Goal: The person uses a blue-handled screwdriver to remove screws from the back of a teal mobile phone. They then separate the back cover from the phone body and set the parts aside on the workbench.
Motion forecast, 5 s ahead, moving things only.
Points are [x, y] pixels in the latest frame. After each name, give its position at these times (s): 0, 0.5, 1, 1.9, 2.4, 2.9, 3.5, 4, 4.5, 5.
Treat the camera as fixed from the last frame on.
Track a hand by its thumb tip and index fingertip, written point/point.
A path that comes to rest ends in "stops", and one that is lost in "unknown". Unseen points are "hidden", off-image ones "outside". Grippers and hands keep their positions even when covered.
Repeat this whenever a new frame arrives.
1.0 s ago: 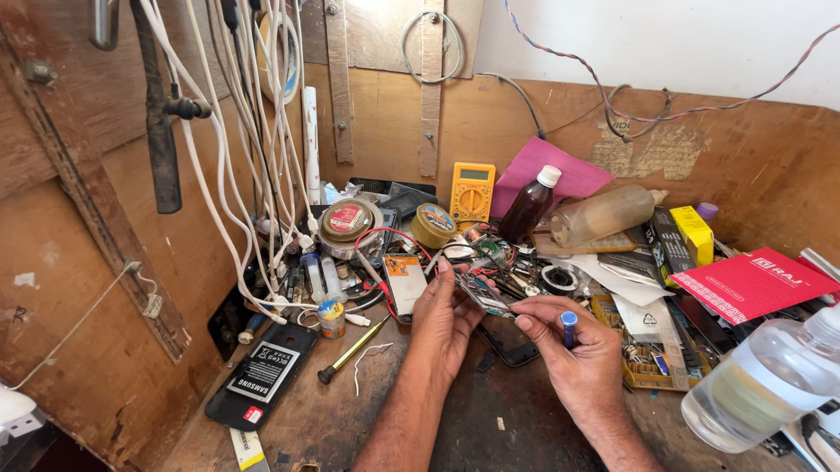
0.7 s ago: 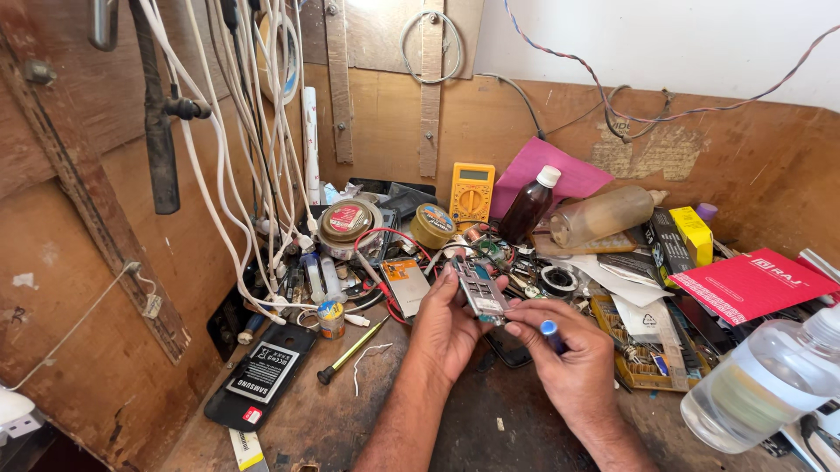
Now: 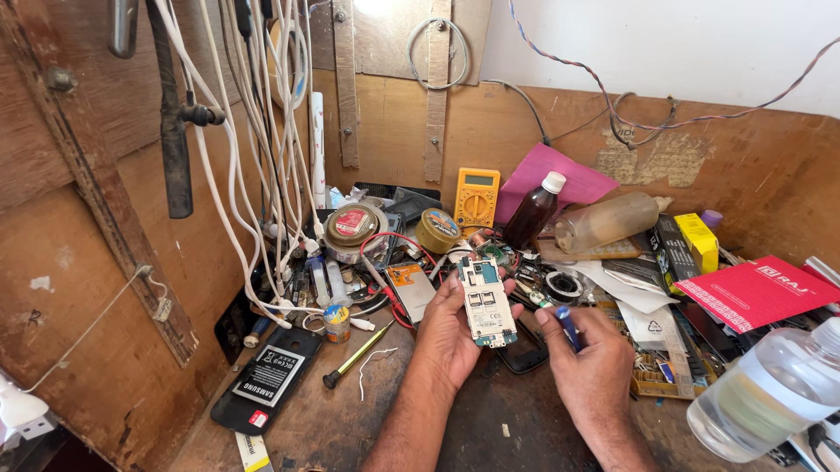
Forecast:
phone body with exposed circuit board: [486, 302] [482, 301] [487, 302] [462, 298] [463, 300] [474, 302] [478, 312] stops
black phone mid-frame: [520, 349] [520, 349] [520, 349] [520, 349] [521, 332] [562, 300] [555, 307] [544, 317] [533, 307] [533, 307]
left hand: [455, 275]/[478, 263] [452, 277]/[475, 266] [491, 303]/[475, 269] [447, 296]/[426, 260] [445, 297]/[425, 261] [454, 301]/[438, 267] [465, 307]/[450, 273] [467, 307]/[454, 275] [463, 317]/[457, 274] [460, 318]/[459, 270]
right hand: [544, 317]/[551, 316] [566, 331]/[574, 316] [556, 331]/[566, 318] [497, 356]/[519, 313] [506, 359]/[537, 313] [555, 322]/[607, 301] [546, 332]/[597, 299] [537, 345]/[579, 310] [507, 363]/[510, 345] [523, 354]/[525, 338]

